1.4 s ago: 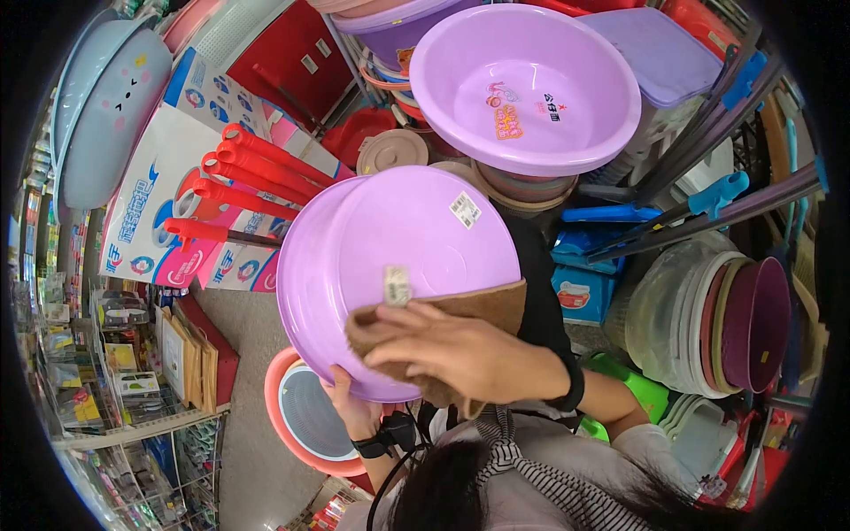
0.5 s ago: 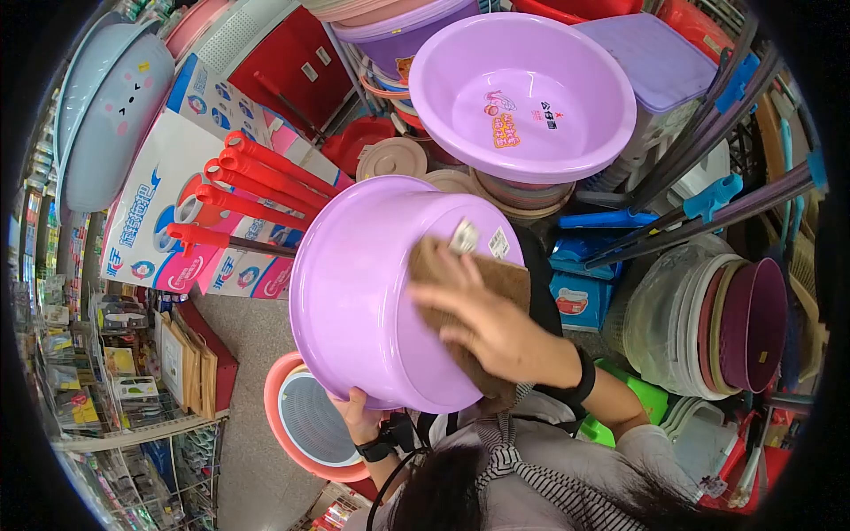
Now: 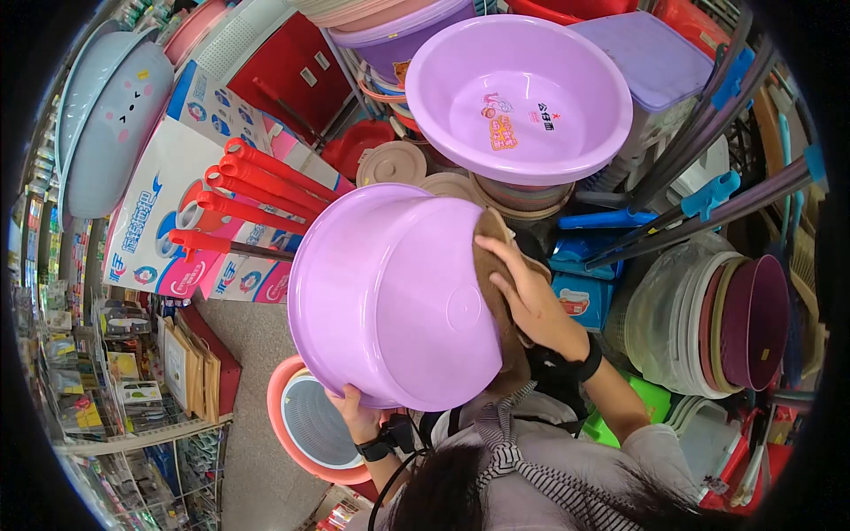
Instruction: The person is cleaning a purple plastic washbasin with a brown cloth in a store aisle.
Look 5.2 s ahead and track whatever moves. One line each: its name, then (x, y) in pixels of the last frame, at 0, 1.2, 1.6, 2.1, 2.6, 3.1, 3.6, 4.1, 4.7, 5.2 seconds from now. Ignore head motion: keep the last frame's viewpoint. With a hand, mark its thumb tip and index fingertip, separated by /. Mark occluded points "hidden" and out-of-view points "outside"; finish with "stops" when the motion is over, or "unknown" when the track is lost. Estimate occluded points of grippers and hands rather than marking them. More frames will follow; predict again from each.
purple plastic washbasin: (396, 296) (399, 293) (399, 292) (400, 287) (403, 288) stops
brown cloth: (499, 295) (489, 302) (489, 303) (474, 320) (470, 318) (453, 310) (464, 284) (472, 315) (477, 294) (472, 315)
left hand: (343, 385)/(331, 354) (333, 374)/(329, 349) (343, 377)/(330, 348) (340, 374)/(331, 343) (356, 381)/(340, 345) (363, 385)/(347, 348) (358, 384)/(340, 349) (361, 388)/(338, 351) (372, 391)/(348, 355) (364, 389)/(341, 353)
right hand: (495, 279)/(481, 241) (480, 329)/(457, 311) (476, 324)/(453, 304) (469, 364)/(433, 353) (472, 354)/(441, 340) (453, 342)/(423, 334) (455, 325)/(425, 308) (462, 357)/(429, 349) (476, 327)/(453, 312) (464, 347)/(436, 336)

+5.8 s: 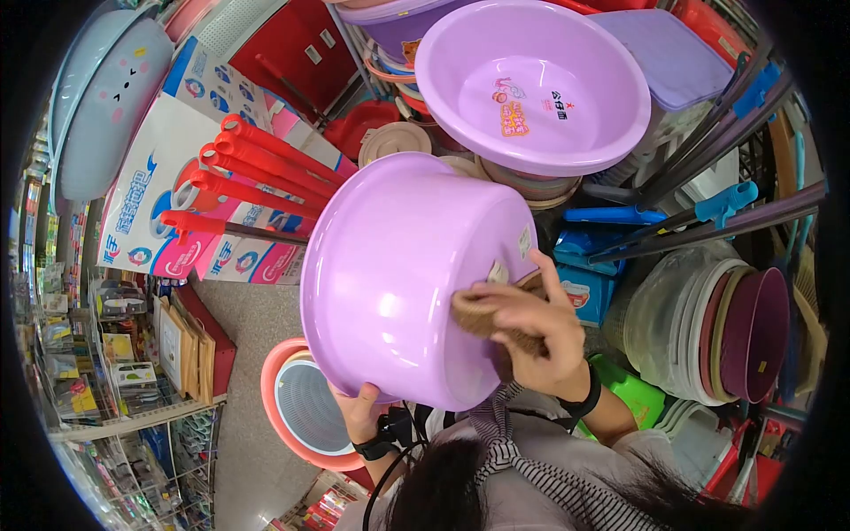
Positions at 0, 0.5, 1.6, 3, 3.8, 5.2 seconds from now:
purple plastic washbasin: (414, 279) (425, 282) (412, 278) (411, 288) (411, 306) (400, 304)
brown cloth: (494, 316) (498, 322) (487, 293) (484, 274) (508, 282) (523, 295)
left hand: (365, 385)/(341, 342) (378, 392)/(354, 346) (364, 381)/(339, 338) (374, 395)/(350, 351) (330, 368)/(335, 348) (334, 355)/(344, 340)
right hand: (484, 339)/(477, 333) (485, 333)/(498, 316) (461, 321)/(462, 308) (479, 300)/(469, 280) (485, 247)/(474, 228) (509, 311)/(503, 275)

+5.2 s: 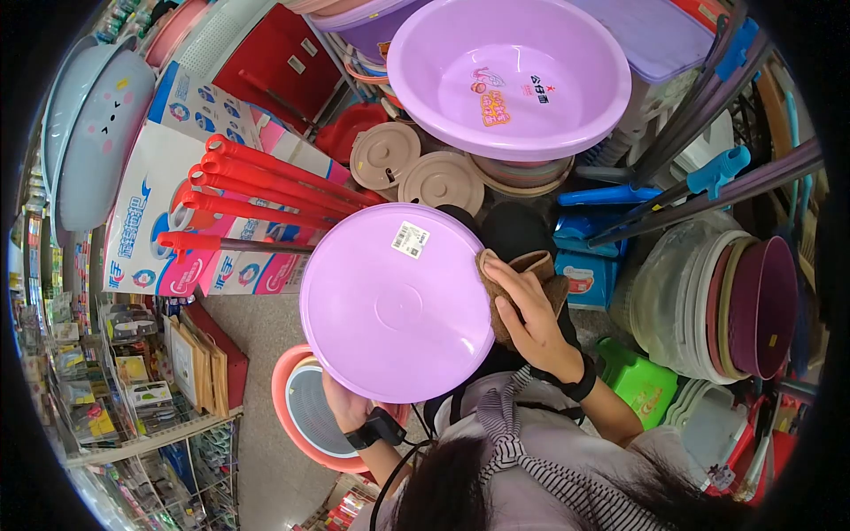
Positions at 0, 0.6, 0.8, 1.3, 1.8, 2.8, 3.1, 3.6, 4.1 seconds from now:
brown cloth: (513, 284) (490, 281) (489, 278) (500, 276) (502, 276) (505, 268) (499, 270) (521, 275) (524, 285)
left hand: (335, 358)/(345, 343) (327, 361)/(339, 348) (325, 361)/(336, 346) (325, 361)/(332, 347) (316, 359)/(328, 344) (323, 357)/(330, 343) (324, 357)/(330, 342) (332, 357)/(334, 342) (322, 352)/(333, 339)
right hand: (500, 301)/(491, 266) (482, 279)/(459, 246) (476, 279)/(451, 248) (496, 290)/(472, 271) (503, 283)/(482, 262) (504, 277)/(484, 251) (500, 269)/(476, 246) (510, 295)/(495, 276) (519, 319)/(502, 306)

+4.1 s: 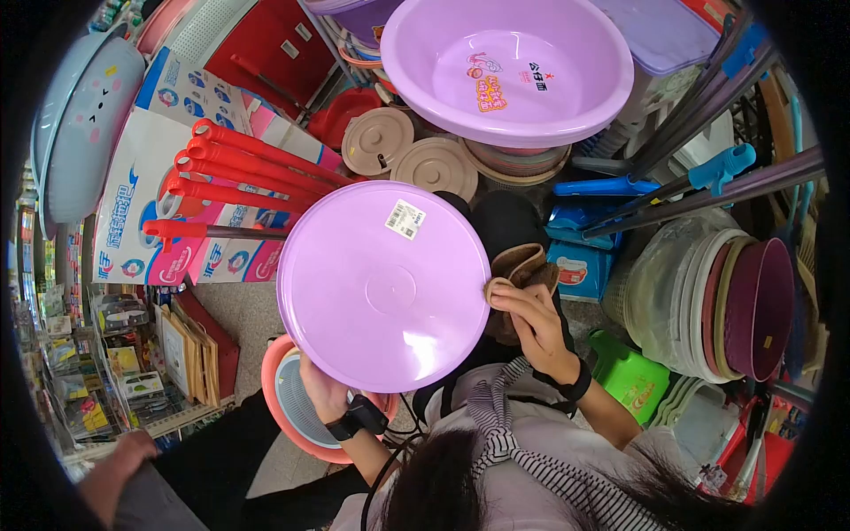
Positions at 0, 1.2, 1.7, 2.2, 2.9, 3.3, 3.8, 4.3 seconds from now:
purple plastic washbasin: (384, 287) (378, 275) (377, 273) (377, 267) stops
brown cloth: (518, 276) (507, 288) (501, 277) (501, 282) (461, 274) (467, 277) (465, 268) (473, 262)
left hand: (310, 342)/(322, 328) (295, 348)/(306, 327) (293, 347)/(305, 327) (291, 340)/(302, 320) (302, 347)/(306, 321) (305, 349)/(310, 323) stops
right hand: (512, 311)/(495, 297) (496, 333)/(462, 320) (505, 307)/(473, 285) (510, 311)/(478, 294) (476, 310)/(426, 277) (475, 310)/(424, 282) (476, 299)/(421, 267) (483, 282)/(435, 243)

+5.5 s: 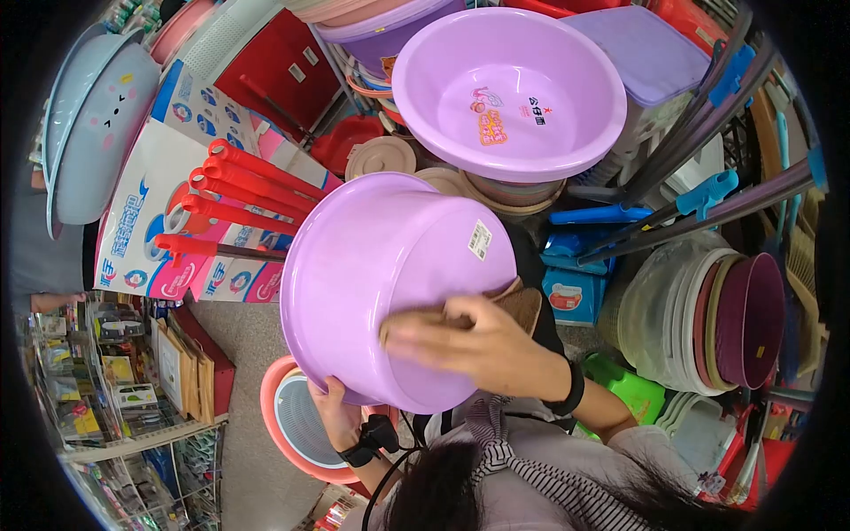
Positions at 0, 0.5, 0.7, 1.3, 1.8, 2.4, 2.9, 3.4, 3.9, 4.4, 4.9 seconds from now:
purple plastic washbasin: (394, 288) (412, 303) (402, 293) (388, 293) stops
brown cloth: (467, 316) (516, 288) (471, 328) (537, 288) (474, 275) (474, 303) (469, 294) (481, 322) (463, 308) (501, 330) (499, 308)
left hand: (328, 379)/(323, 349) (358, 422)/(338, 393) (367, 408)/(342, 385) (308, 379)/(310, 351) (309, 369)/(318, 345) stops
right hand: (454, 350)/(397, 349) (532, 292)/(500, 253) (498, 352)/(443, 347) (567, 255)/(554, 226) (472, 304)/(461, 256) (485, 336)/(442, 323) (446, 315)/(409, 282) (477, 358)/(427, 358) (418, 339)/(373, 315) (490, 380)/(453, 389) (496, 327)/(473, 298)

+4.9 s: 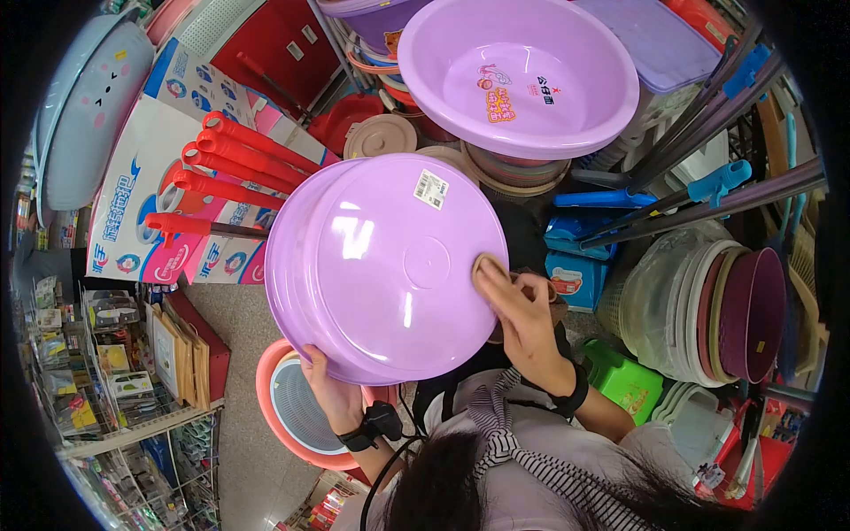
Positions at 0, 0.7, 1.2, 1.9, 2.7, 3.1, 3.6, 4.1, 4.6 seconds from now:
brown cloth: (507, 289) (517, 311) (498, 314) (497, 265) (483, 309) (479, 316) (486, 287) (483, 297) (473, 331)
right hand: (503, 309)/(481, 278) (524, 314)/(504, 296) (512, 312)/(491, 298) (499, 273)/(491, 237) (469, 332)/(432, 319) (473, 336)/(432, 327) (493, 317)/(458, 306) (504, 312)/(472, 304) (484, 340)/(455, 339)

